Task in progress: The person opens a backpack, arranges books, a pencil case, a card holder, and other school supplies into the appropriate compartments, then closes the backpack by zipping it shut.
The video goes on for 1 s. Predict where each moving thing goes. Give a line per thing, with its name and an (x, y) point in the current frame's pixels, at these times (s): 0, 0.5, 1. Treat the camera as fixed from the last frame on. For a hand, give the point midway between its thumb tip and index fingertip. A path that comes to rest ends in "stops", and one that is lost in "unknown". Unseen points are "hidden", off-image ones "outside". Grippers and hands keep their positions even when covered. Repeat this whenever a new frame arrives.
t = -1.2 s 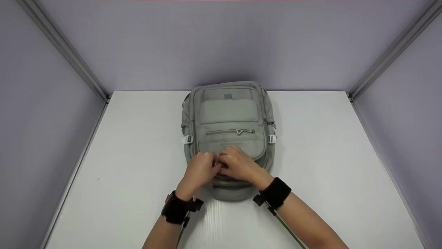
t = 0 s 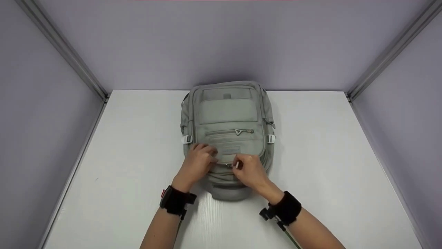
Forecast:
right hand: (233, 166) (250, 165) (264, 161)

